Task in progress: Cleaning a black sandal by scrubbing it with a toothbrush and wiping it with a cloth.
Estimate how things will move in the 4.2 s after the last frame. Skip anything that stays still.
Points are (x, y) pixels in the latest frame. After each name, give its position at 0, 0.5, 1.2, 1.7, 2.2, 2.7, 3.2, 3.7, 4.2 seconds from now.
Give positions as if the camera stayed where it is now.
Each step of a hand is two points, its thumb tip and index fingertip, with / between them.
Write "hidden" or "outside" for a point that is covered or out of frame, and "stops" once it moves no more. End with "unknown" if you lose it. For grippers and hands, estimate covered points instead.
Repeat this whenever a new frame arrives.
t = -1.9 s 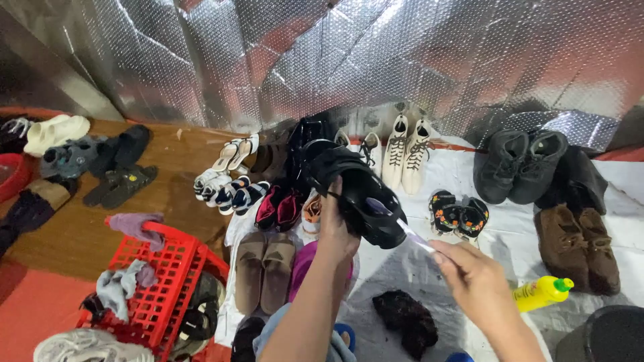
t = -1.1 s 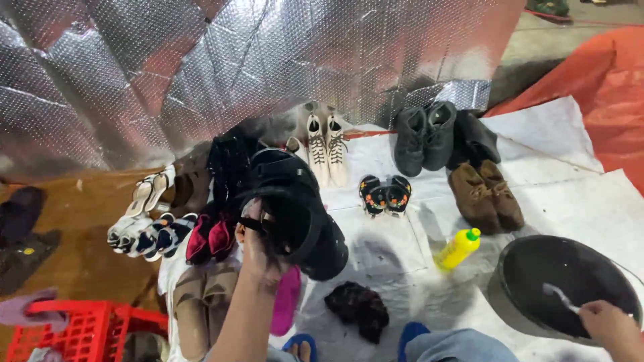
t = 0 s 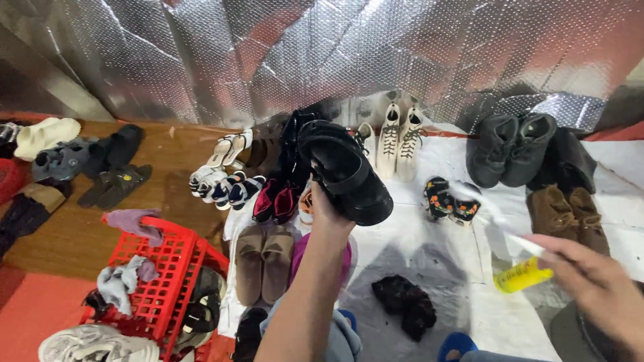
black strappy sandal: (345, 173) (360, 175) (356, 174) (346, 177) (348, 177) (354, 178) (349, 177) (348, 183) (372, 187)
white and purple toothbrush: (500, 228) (390, 187) (412, 222) (399, 232) (416, 226) (415, 227) (383, 237) (411, 231) (424, 215)
left hand: (315, 164)/(344, 159) (334, 161)/(366, 152) (326, 159)/(360, 150) (313, 165)/(336, 148) (314, 160)/(353, 150) (319, 162)/(362, 153) (319, 166)/(349, 154) (320, 169)/(360, 161) (338, 166)/(381, 152)
right hand: (542, 260)/(525, 242) (415, 219)/(416, 203) (432, 255)/(432, 240) (427, 280)/(426, 258) (448, 269)/(440, 245) (441, 269)/(434, 242) (412, 284)/(410, 260) (423, 274)/(422, 254) (433, 261)/(431, 243)

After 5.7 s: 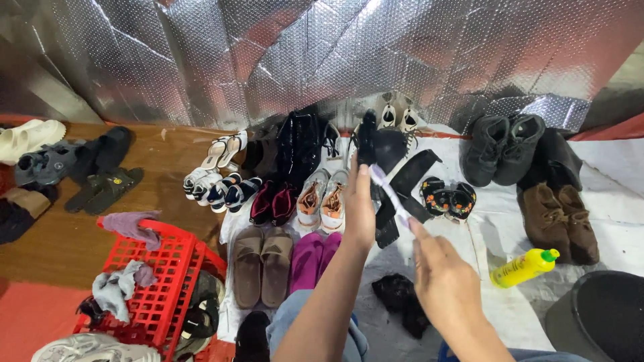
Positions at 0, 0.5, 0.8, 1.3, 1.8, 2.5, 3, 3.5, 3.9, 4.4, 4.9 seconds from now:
black strappy sandal: (389, 176) (383, 171) (392, 174) (389, 176) (381, 174) (355, 171) (364, 173) (357, 174) (358, 177) (370, 184) (390, 190)
white and purple toothbrush: (393, 198) (390, 198) (410, 180) (401, 169) (386, 169) (378, 205) (386, 196) (388, 236) (408, 227) (428, 223) (421, 221)
left hand: (361, 168)/(353, 152) (357, 167)/(346, 149) (370, 170)/(357, 149) (367, 169)/(357, 151) (354, 168)/(344, 151) (327, 167)/(320, 153) (340, 171)/(326, 153) (323, 171)/(335, 157) (326, 171)/(356, 156) (343, 175)/(369, 164) (365, 183)/(374, 180)
right hand: (419, 250)/(415, 220) (418, 249)/(411, 221) (428, 230)/(424, 204) (425, 215)/(418, 190) (412, 217)/(406, 191) (408, 253)/(400, 224) (407, 251)/(403, 221) (415, 284)/(411, 257) (430, 276)/(426, 248) (437, 274)/(440, 248) (436, 268)/(438, 242)

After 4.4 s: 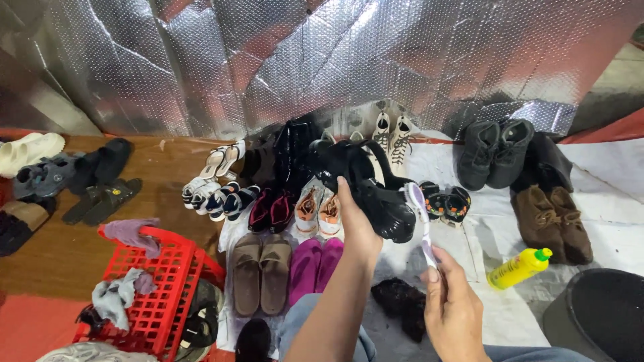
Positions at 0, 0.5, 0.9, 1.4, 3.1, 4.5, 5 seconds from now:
black strappy sandal: (366, 189) (386, 195) (385, 198) (376, 198) (376, 191) (435, 196) (435, 194)
left hand: (340, 180)/(365, 170) (361, 188)/(370, 185) (358, 189)/(382, 180) (347, 191)/(372, 179) (361, 185)/(359, 176) (429, 182)/(427, 175) (438, 171)/(432, 178)
right hand: (433, 275)/(436, 250) (433, 269)/(434, 244) (444, 266)/(445, 241) (442, 272)/(443, 247) (432, 270)/(431, 246) unknown

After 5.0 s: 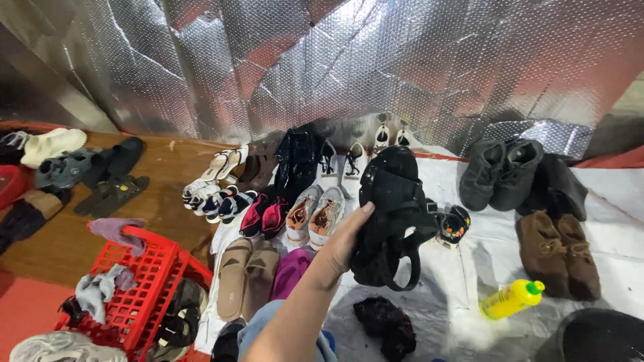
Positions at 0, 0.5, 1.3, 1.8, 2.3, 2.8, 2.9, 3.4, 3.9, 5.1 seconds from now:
black strappy sandal: (390, 217) (370, 232) (354, 209) (371, 210) (369, 218) (375, 220) (377, 223) (359, 211) (373, 208) (384, 201)
white and purple toothbrush: hidden (546, 232) (422, 191) (421, 200) (393, 201) (435, 185) (426, 190) (426, 195) (430, 195) (436, 197)
left hand: (387, 194)/(394, 199) (353, 208)/(382, 218) (333, 187)/(354, 192) (355, 195)/(350, 181) (370, 199)/(356, 177) (364, 204)/(373, 188) (364, 204)/(377, 193) (332, 186)/(364, 192) (334, 191)/(362, 192) (383, 219)/(379, 190)

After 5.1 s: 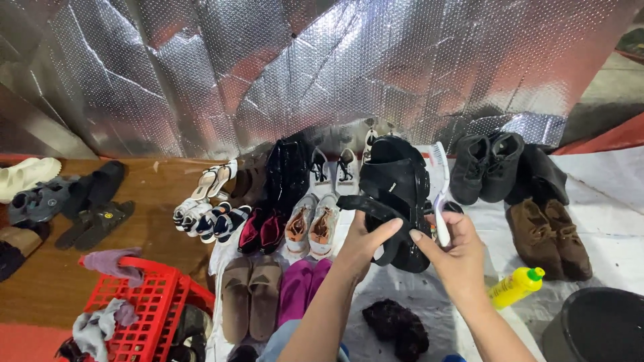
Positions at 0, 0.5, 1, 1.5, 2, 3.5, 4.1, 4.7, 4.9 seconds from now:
black strappy sandal: (394, 204) (390, 207) (381, 209) (362, 202) (366, 207) (370, 205) (372, 209) (385, 206) (396, 204)
white and purple toothbrush: (443, 195) (414, 216) (401, 234) (406, 205) (399, 204) (401, 203) (399, 210) (463, 208) (439, 183)
left hand: (399, 221)/(388, 194) (384, 222)/(382, 212) (385, 208)/(385, 203) (372, 204)/(365, 194) (376, 210)/(367, 200) (380, 210)/(370, 199) (371, 205)/(365, 197) (394, 225)/(378, 206) (397, 231)/(388, 209)
right hand: (414, 235)/(432, 220) (406, 247)/(423, 231) (403, 253)/(415, 235) (425, 242)/(419, 220) (426, 237)/(416, 218) (430, 241)/(422, 218) (434, 246)/(421, 225) (478, 226)/(467, 205) (489, 211)/(472, 192)

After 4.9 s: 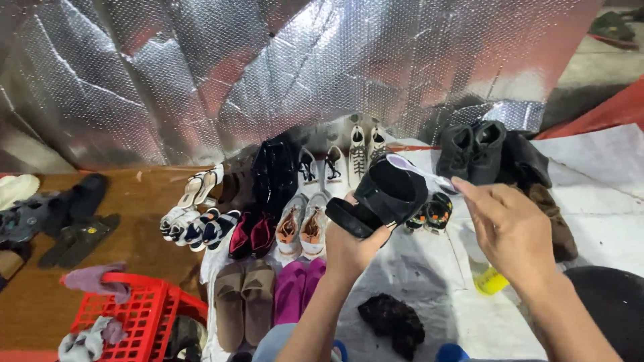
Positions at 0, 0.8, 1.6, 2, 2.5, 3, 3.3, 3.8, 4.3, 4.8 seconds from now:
black strappy sandal: (382, 198) (359, 206) (360, 189) (343, 191) (383, 188) (376, 192) (379, 201) (373, 197) (382, 195) (382, 194)
white and purple toothbrush: (425, 175) (409, 206) (413, 209) (609, 329) (598, 301) (585, 266) (462, 199) (420, 192) (444, 205) (433, 208)
left hand: (385, 226)/(375, 204) (342, 192)/(365, 201) (337, 196)/(364, 184) (335, 209)/(343, 197) (342, 179)/(379, 184) (335, 183)/(367, 175) (344, 192)/(382, 188) (341, 188)/(377, 186) (361, 196)/(384, 187) (368, 198)/(386, 189)
right hand: (475, 199)/(456, 182) (402, 242)/(408, 218) (418, 225)/(405, 245) (625, 339)/(624, 339) unknown

